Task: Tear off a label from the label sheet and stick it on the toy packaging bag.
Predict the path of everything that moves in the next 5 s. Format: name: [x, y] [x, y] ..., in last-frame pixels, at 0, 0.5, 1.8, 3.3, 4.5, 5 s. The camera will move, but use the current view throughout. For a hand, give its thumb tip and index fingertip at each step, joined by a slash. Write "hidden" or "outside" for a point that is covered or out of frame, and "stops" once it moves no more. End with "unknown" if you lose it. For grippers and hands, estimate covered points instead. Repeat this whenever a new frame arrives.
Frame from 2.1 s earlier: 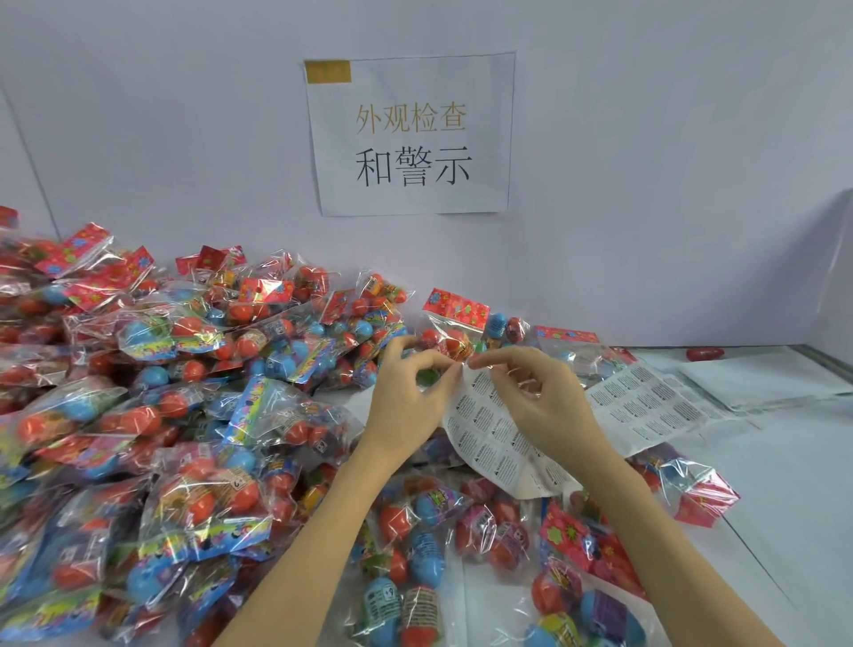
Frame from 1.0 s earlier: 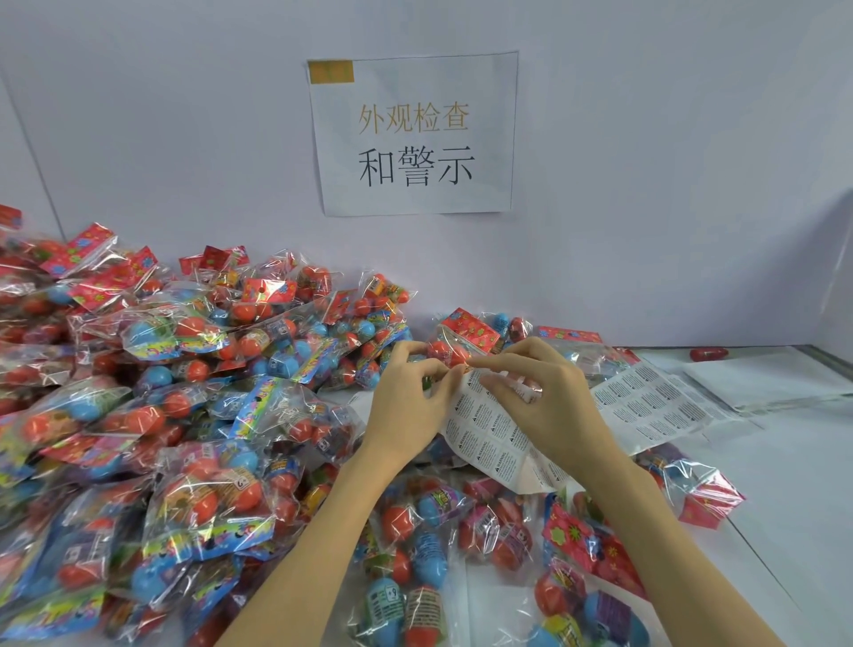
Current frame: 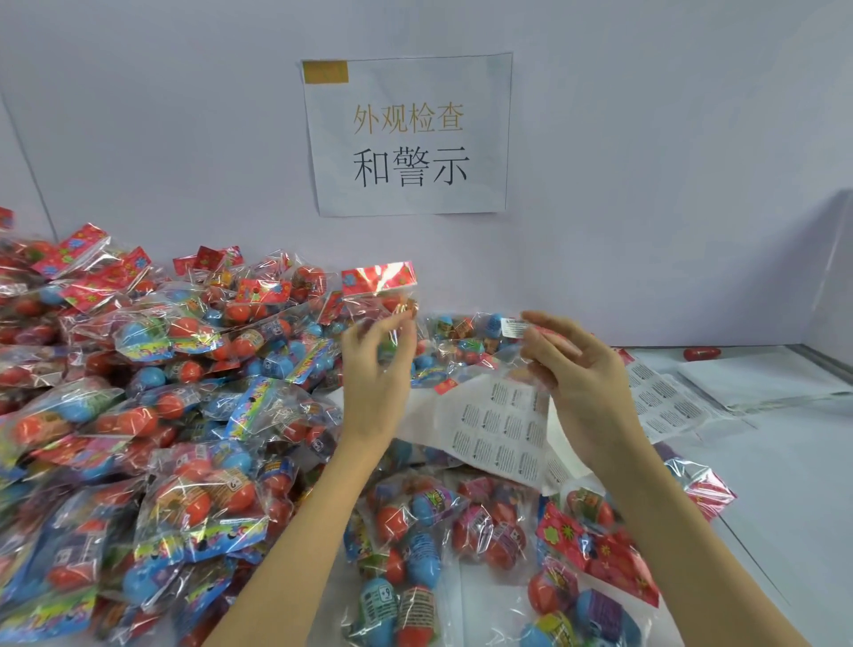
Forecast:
toy bag with red header: [382, 310] [437, 321] [453, 334] [461, 350] [485, 355] [477, 360]
small white label: [513, 328] [474, 350] [484, 361] hidden hidden hidden
left hand: [410, 322]/[417, 317] [462, 361]/[454, 315] [473, 358]/[459, 318] [443, 329]/[438, 343] [452, 358]/[464, 346] [438, 345]/[449, 339]
right hand: [526, 333]/[522, 315] [491, 347]/[501, 317] [496, 340]/[487, 342] [463, 378]/[481, 345] [500, 345]/[501, 340] [494, 359]/[491, 343]

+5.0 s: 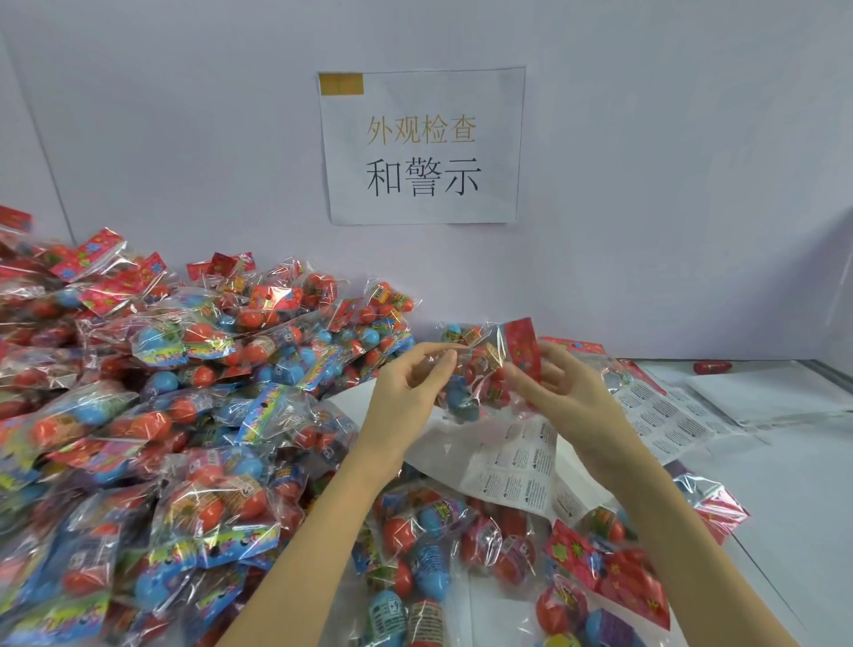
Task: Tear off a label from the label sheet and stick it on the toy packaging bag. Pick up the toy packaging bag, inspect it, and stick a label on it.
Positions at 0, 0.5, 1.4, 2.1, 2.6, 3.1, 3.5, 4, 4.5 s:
blue-header bag of red toys: [291, 424] [283, 425] [451, 396] [489, 389] [475, 376] [484, 390] [470, 396] [468, 387] [468, 369]
left hand: [449, 355]/[460, 349] [383, 404]/[365, 374] [466, 378]/[499, 368] [471, 360]/[475, 359] [430, 354]/[445, 348] [447, 350]/[458, 363] [422, 329]/[443, 351] [428, 330]/[439, 345] [417, 318]/[439, 324]
right hand: [505, 371]/[502, 354] [709, 302]/[657, 271] [474, 382]/[448, 369] [517, 352]/[506, 359] [508, 360]/[500, 363] [512, 354]/[490, 361] [483, 376]/[476, 375] [520, 345]/[483, 346] [520, 352]/[498, 341]

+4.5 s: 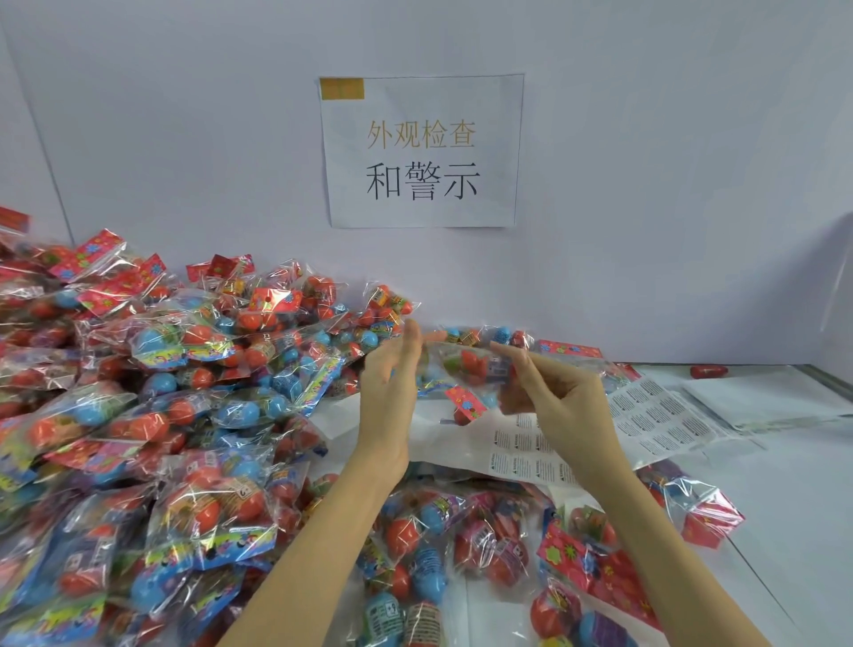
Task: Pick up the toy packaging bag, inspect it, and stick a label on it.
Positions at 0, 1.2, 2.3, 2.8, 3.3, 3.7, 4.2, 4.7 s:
blue-header bag of red toys: [467, 371] [459, 373] [454, 392] [499, 400] [485, 335] [462, 344] [474, 346] [418, 341]
left hand: [416, 320]/[438, 327] [412, 338]/[429, 360] [416, 338]/[421, 345] [448, 352]/[461, 357] [447, 335]/[468, 365] [458, 351]/[433, 339] [473, 378]/[453, 336] [438, 371]/[463, 362]
right hand: [518, 355]/[496, 344] [506, 359]/[494, 348] [496, 373]/[481, 374] [526, 353]/[514, 351] [532, 341]/[516, 342] [505, 369]/[506, 347] [509, 367]/[514, 360] [503, 417]/[481, 388]

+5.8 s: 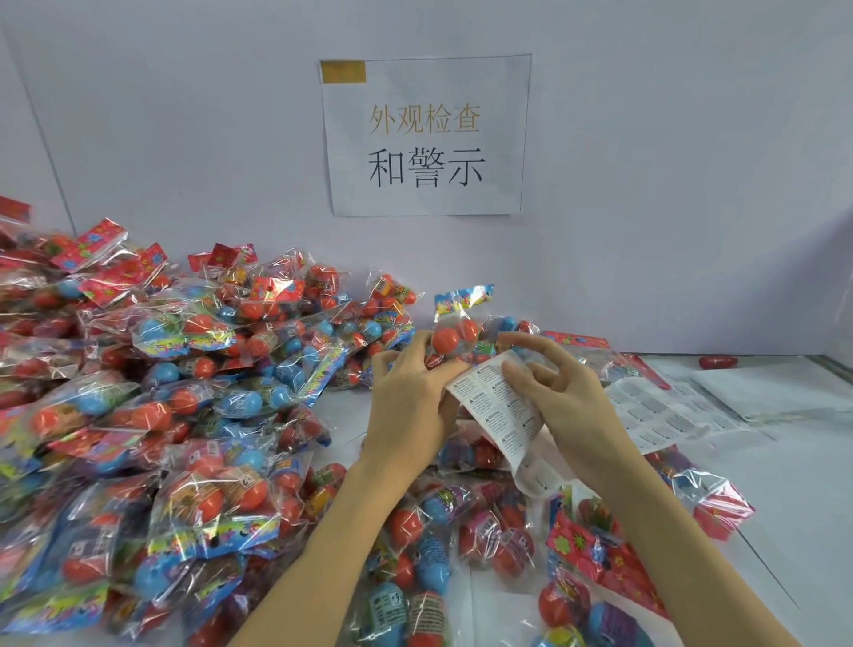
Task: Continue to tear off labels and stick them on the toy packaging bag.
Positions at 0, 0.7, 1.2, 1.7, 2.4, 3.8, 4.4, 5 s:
white label sheet: [504, 416] [497, 423] [496, 426] [493, 427] [495, 394] [504, 435] stops
blue-header bag of red toys: [458, 328] [450, 330] [452, 334] [444, 333] [414, 329] [449, 326] stops
small white label: hidden hidden hidden hidden [522, 339] [488, 354] stops
left hand: [464, 383]/[471, 365] [458, 382]/[472, 367] [461, 384]/[475, 369] [459, 385]/[470, 366] [454, 388]/[470, 351] [471, 363]/[474, 307] [476, 353]/[475, 304] [481, 357]/[478, 306]
right hand: [506, 364]/[501, 337] [490, 378]/[485, 361] [490, 384]/[478, 364] [488, 379]/[476, 365] [536, 339]/[527, 330] [507, 345]/[519, 315] [504, 348]/[517, 316] [530, 333]/[552, 304]

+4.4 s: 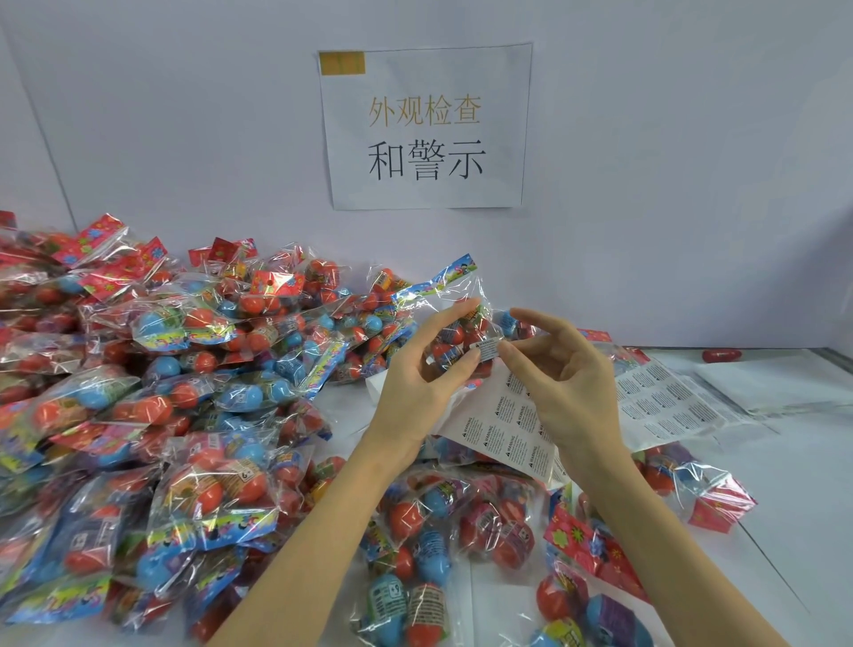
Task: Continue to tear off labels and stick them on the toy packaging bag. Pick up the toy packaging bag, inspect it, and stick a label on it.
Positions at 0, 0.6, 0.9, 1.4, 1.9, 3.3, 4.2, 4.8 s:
blue-header bag of red toys: [448, 320] [450, 316] [469, 324] [472, 330] [464, 345] [506, 364] hidden hidden
blue-header bag of blue toys: [300, 363] [300, 363] [300, 363] [300, 363] [300, 363] [300, 363] [443, 336] [460, 362]
small white label: [488, 350] [491, 347] [495, 351] [501, 359] [475, 382] hidden hidden hidden
left hand: [476, 346]/[475, 297] [481, 350]/[477, 299] [495, 354]/[493, 304] [492, 350]/[438, 277] [452, 335]/[439, 318] [411, 321]/[438, 334] [421, 324]/[422, 302] [444, 328]/[433, 307]
right hand: [504, 341]/[517, 309] [530, 326]/[552, 297] [501, 344]/[500, 342] [514, 344]/[507, 336] [485, 363]/[489, 362] [538, 336]/[528, 355] [520, 342]/[478, 338] [502, 345]/[488, 359]

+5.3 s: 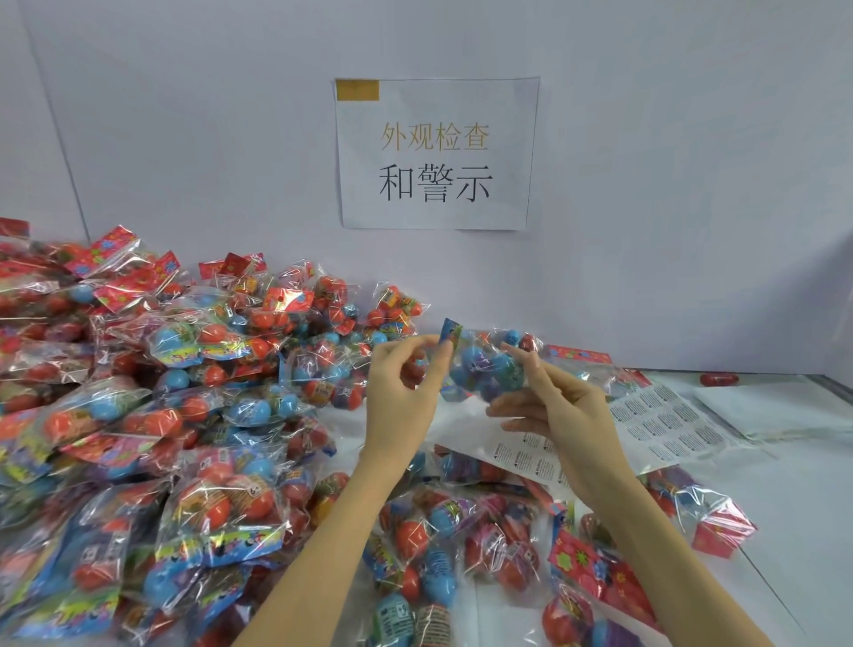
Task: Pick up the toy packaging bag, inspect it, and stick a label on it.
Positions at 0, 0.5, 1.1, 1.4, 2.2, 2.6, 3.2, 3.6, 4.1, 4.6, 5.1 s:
blue-header bag of blue toys: [480, 365] [472, 373] [467, 383] [481, 417] [486, 357] [481, 390] [465, 376] [471, 353] [516, 395] [512, 399] [489, 392]
left hand: [446, 340]/[446, 339] [464, 365]/[462, 355] [433, 349]/[448, 368] [462, 359]/[467, 346] [458, 332]/[465, 337] [455, 351]/[466, 360] [429, 337]/[435, 372] [478, 361]/[472, 366] [491, 374]/[493, 371] [462, 352]/[478, 384] [466, 351]/[476, 364]
right hand: [529, 359]/[503, 349] [519, 364]/[515, 352] [504, 380]/[499, 365] [502, 373]/[489, 374] [510, 375]/[501, 365] [523, 360]/[498, 379] [490, 395]/[484, 384] [493, 375]/[469, 383] [528, 358]/[515, 367] [546, 354]/[522, 360] [501, 381]/[493, 382]

